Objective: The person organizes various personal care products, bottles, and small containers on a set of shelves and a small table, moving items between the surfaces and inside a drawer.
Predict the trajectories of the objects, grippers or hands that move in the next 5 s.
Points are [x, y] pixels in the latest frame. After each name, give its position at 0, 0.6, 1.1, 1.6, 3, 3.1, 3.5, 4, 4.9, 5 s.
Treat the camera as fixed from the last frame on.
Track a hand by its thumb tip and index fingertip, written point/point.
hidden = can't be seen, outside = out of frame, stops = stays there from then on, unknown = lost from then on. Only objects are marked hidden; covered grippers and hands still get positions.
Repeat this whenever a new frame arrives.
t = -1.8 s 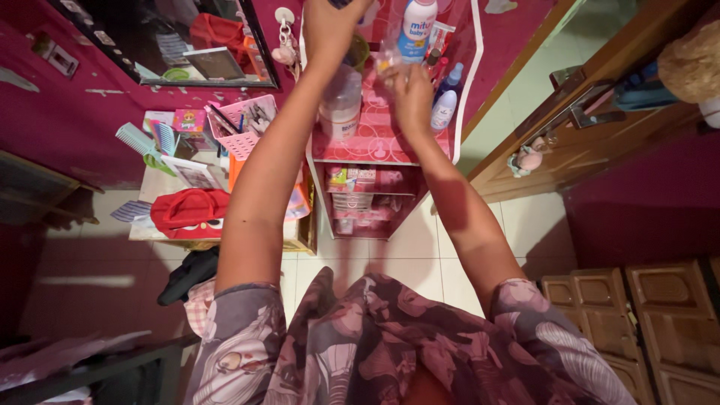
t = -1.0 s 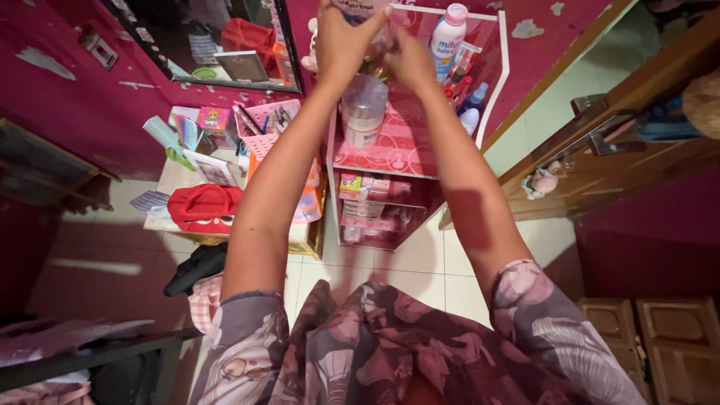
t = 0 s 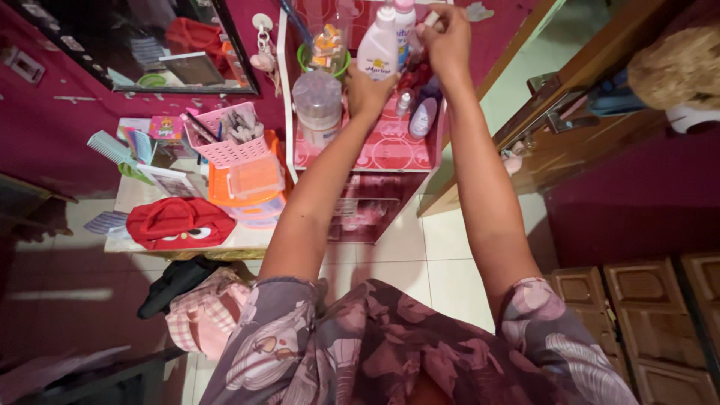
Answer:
left hand: [397, 76]/[356, 65] [381, 82]/[368, 65] [364, 113]/[359, 90] [368, 123]/[357, 102] [362, 140]/[357, 126] [351, 136]/[354, 131] [259, 145]/[267, 143] [241, 157]/[240, 137] [233, 157]/[211, 131] [233, 158]/[212, 132]
right hand: [421, 27]/[429, 11] [398, 68]/[401, 59] [380, 98]/[382, 83] [340, 69]/[335, 56] [307, 20]/[309, 16] [287, 19]/[291, 13] [232, 79]/[225, 77] [248, 100]/[245, 96] [247, 109]/[245, 107] [247, 113]/[244, 110]

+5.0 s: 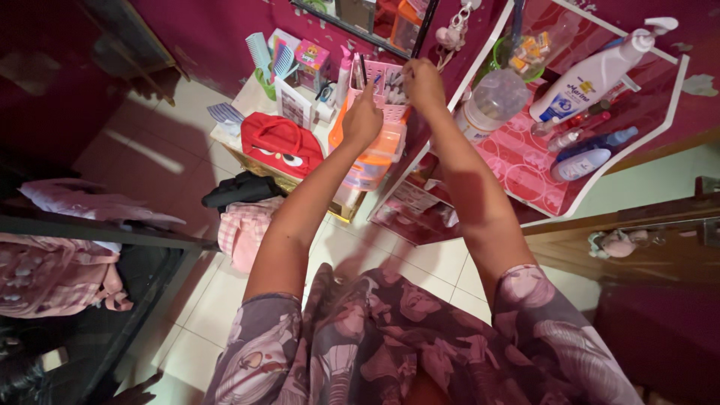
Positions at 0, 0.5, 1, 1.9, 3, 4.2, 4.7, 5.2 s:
pink patterned box: hidden hidden hidden hidden [494, 209] [526, 220] [543, 156] [537, 148]
large translucent lidded jar: [494, 105] [494, 105] [494, 105] [494, 105] [494, 105] [494, 105] [494, 105] [512, 91]
left hand: [375, 109]/[370, 77] [378, 112]/[373, 81] [380, 111]/[373, 81] [391, 127]/[393, 112] [420, 203]/[424, 198] [508, 214]/[505, 192] [513, 154]/[524, 131] [512, 104]/[515, 64]
right hand: [409, 75]/[407, 71] [403, 84]/[400, 81] [404, 76]/[402, 71] [413, 90]/[410, 82] [452, 187]/[466, 172] [516, 258]/[527, 243] [545, 183]/[551, 162] [529, 79]/[538, 61]

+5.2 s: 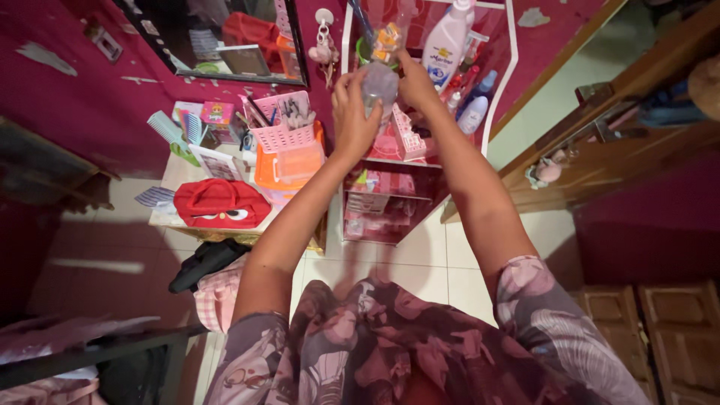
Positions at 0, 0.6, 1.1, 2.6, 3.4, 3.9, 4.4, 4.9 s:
clear packet of orange items: [387, 42] [401, 20] hidden [393, 36] [405, 38] stops
green perforated plastic cup: [371, 53] [387, 51] [391, 55] [384, 60] [395, 70] stops
pink patterned box: [409, 135] [409, 135] [409, 135] [409, 135] [420, 126] [413, 125] [365, 133] [382, 118]
large translucent lidded jar: [378, 92] [374, 102] [371, 103] [371, 103] [387, 101] [386, 81] [394, 76] [443, 132]
left hand: [379, 104]/[362, 71] [376, 78]/[354, 54] [404, 36]/[393, 21] [365, 31]/[344, 0] [395, 110]/[385, 56] [391, 92]/[379, 38] [403, 71]/[384, 38] [445, 147]/[445, 91]
right hand: [395, 74]/[394, 57] [400, 58]/[410, 40] [412, 44]/[416, 29] [392, 70]/[400, 50] [419, 167]/[416, 134] [414, 155]/[405, 132] [379, 139]/[379, 119] [410, 165]/[462, 122]

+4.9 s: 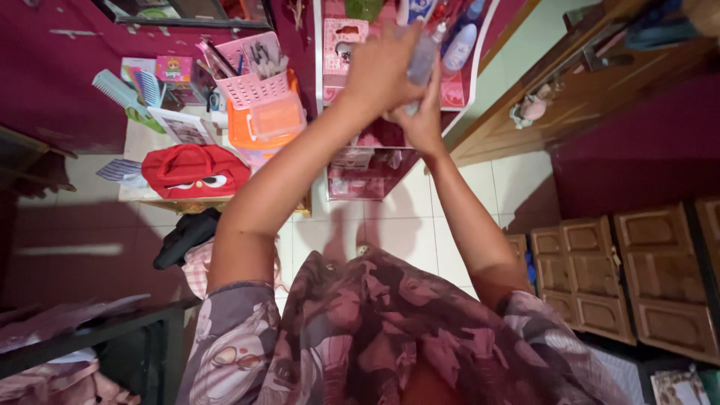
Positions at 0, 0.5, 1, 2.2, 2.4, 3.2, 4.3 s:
large translucent lidded jar: [417, 68] [414, 165] [400, 158] hidden hidden [425, 142] [406, 135]
left hand: [419, 85]/[417, 17] [418, 176]/[421, 137] [408, 168]/[404, 127] [397, 131]/[392, 112] [399, 127]/[394, 108] [414, 132]/[413, 111] [365, 81]/[370, 64]
right hand: [383, 109]/[438, 55] [391, 184]/[416, 157] [406, 177]/[414, 145] [411, 95]/[415, 81] [410, 107]/[415, 91] [437, 154]/[442, 134] [402, 52]/[419, 33]

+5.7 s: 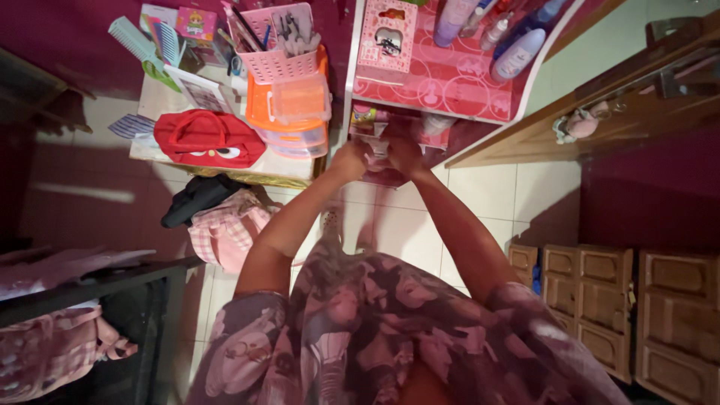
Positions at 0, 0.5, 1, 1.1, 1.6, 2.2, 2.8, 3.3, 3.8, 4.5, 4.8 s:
small white and blue tube: hidden [371, 140] [365, 138] [364, 141] [387, 142] [450, 66] [463, 38] [475, 23] [467, 39] stops
small jar with pink lid: hidden hidden hidden hidden [399, 129] [466, 77] [485, 43] stops
left hand: [368, 160]/[372, 155] [373, 148]/[363, 120] [372, 145]/[368, 136] [369, 149]/[367, 138] [384, 146]/[385, 136] [451, 70]/[448, 52] [462, 40]/[461, 26] [464, 28]/[470, 17] [433, 102]/[425, 103] [360, 153]/[362, 148] [355, 160]/[359, 154]
right hand: [387, 146]/[380, 137] [374, 143]/[372, 132] [363, 122]/[363, 109] [363, 122]/[362, 109] [395, 140]/[399, 118] [456, 94]/[473, 76] [462, 77]/[469, 59] [468, 79]/[477, 57] [420, 118]/[416, 116] [363, 118]/[364, 116] [359, 114]/[363, 111]

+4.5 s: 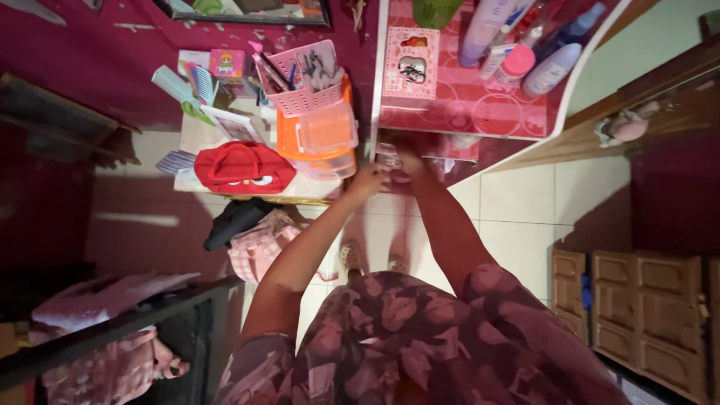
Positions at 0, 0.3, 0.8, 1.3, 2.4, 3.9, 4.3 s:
long yellow box: hidden hidden [390, 150] [409, 163] [408, 172] [394, 137] [386, 139]
round dark blue jar: hidden hidden hidden [414, 126] [424, 128] [441, 161] [444, 162]
left hand: [389, 172]/[392, 167] [385, 179]/[389, 173] [380, 162]/[384, 160] [401, 165]/[403, 165] [400, 185]/[400, 178] [400, 138]/[390, 128] [414, 159]/[408, 138]
right hand: [391, 137]/[392, 134] [387, 133]/[390, 129] [399, 146]/[389, 146] [415, 178]/[405, 181] [412, 129]/[421, 125] [433, 166]/[447, 142] [433, 170]/[452, 143]

